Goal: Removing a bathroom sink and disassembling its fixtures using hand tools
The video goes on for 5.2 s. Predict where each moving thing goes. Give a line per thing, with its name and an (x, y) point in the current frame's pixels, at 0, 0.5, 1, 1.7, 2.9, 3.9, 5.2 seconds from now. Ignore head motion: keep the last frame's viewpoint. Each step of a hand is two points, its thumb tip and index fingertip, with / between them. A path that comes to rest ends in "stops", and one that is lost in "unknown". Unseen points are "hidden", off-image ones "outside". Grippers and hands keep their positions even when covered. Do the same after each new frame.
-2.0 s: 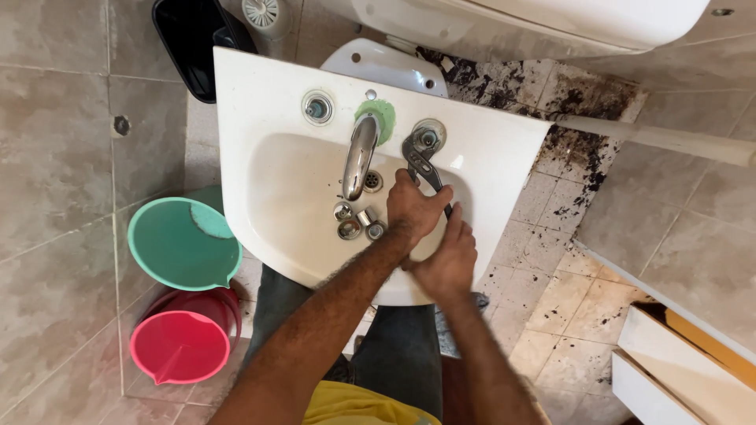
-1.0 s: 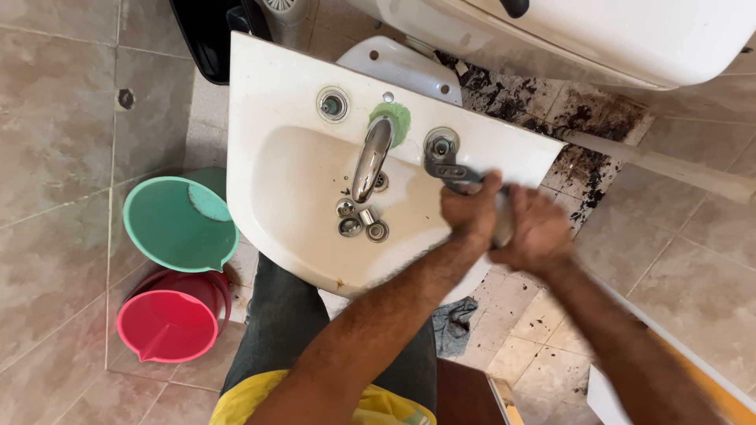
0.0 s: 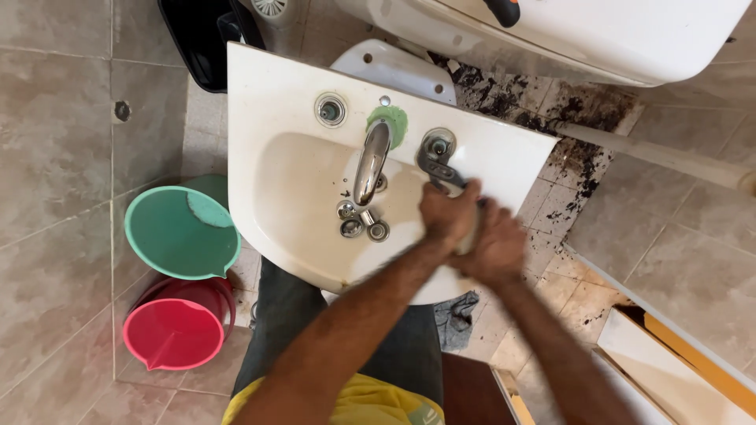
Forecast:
dark tongue-and-groove pliers: (455, 192) (423, 199) (445, 201) (416, 310) (426, 313) (428, 308) (427, 304)
left hand: (487, 180)/(458, 188) (453, 206)/(418, 201) (472, 197)/(443, 203) (412, 196)/(419, 137) (426, 197)/(410, 135) (424, 168)/(422, 99) (420, 168)/(453, 86)
right hand: (445, 258)/(489, 196) (391, 253)/(448, 216) (426, 270)/(472, 215) (409, 356)/(412, 335) (418, 356)/(421, 341) (418, 350)/(422, 336) (418, 345)/(422, 334)

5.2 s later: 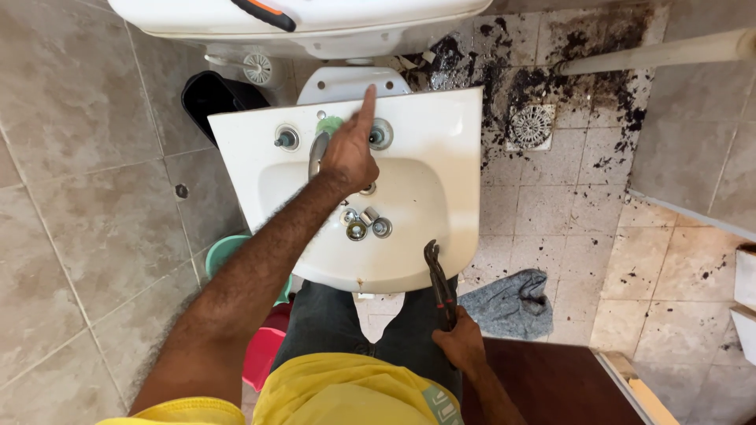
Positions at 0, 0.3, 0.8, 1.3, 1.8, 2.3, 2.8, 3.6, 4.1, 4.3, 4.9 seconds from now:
dark tongue-and-groove pliers: (442, 290) (442, 287) (432, 282) (296, 228) (286, 180) (284, 179) (280, 181) (282, 182) (285, 180) (288, 181) (299, 187)
metal faucet valve retaining nut: (287, 137) (287, 137) (287, 137) (287, 137) (287, 137) (287, 142) (295, 145) (297, 148) (300, 147) (304, 146) (306, 148)
left hand: (363, 163)/(359, 84) (368, 164)/(383, 114) (376, 225)/(362, 200) (307, 225)/(292, 221) (293, 190)/(262, 155) (290, 184)/(269, 162) (306, 192)/(264, 152) (270, 196)/(247, 178) (283, 202)/(251, 181) (286, 197)/(256, 183) (294, 199)/(270, 199)
right hand: (437, 333)/(444, 321) (439, 330)/(445, 317) (433, 324)/(440, 308) (304, 275)/(308, 266) (293, 226)/(296, 219) (250, 235)/(264, 221) (258, 235)/(270, 219) (279, 223)/(287, 204) (292, 223)/(298, 202) (290, 225)/(294, 204) (310, 231)/(310, 210)

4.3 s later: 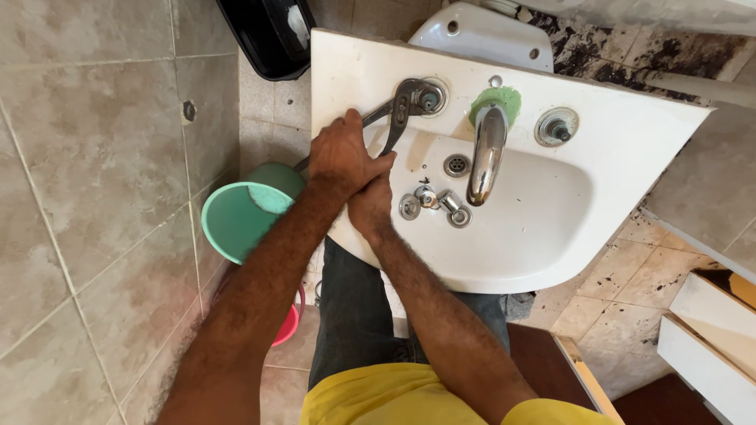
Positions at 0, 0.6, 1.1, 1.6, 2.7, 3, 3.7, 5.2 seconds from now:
dark tongue-and-groove pliers: (380, 132) (394, 142) (424, 150) (379, 114) (429, 143) (388, 128) (433, 165) (435, 280)
metal faucet valve retaining nut: (430, 97) (431, 100) (436, 98) (440, 97) (435, 90) (436, 89) (436, 75) (432, 78)
left hand: (398, 157)/(357, 130) (417, 165)/(372, 154) (460, 170)/(411, 168) (389, 149)/(360, 99) (467, 160)/(416, 161) (409, 155)/(365, 126) (425, 196)/(414, 189) (403, 92)/(432, 71)
right hand: (354, 181)/(366, 157) (373, 192)/(381, 167) (422, 204)/(436, 180) (327, 171)/(336, 161) (441, 202)/(444, 193) (354, 197)/(367, 175) (448, 209)/(466, 213) (446, 309)/(464, 315)

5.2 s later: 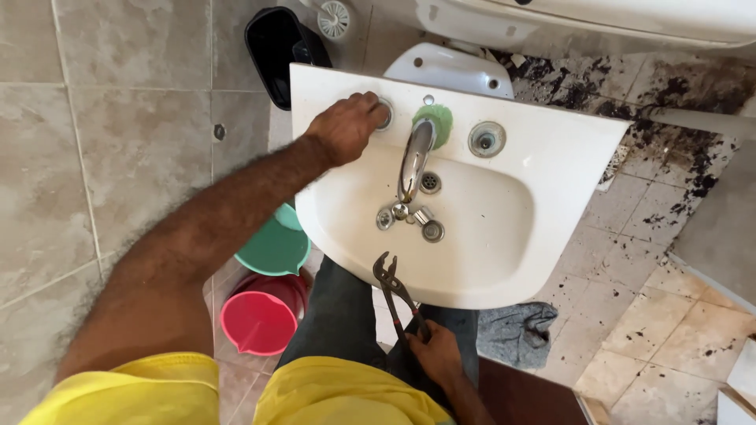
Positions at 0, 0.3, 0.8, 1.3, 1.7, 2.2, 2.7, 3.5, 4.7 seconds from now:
left hand: (356, 126)/(382, 109) (370, 134)/(358, 108) (360, 138)/(362, 92) (356, 135)/(357, 94) (361, 133)/(359, 84) (364, 134)/(373, 98) (377, 122)/(381, 109) (387, 110)/(360, 111) (361, 118)/(375, 110)

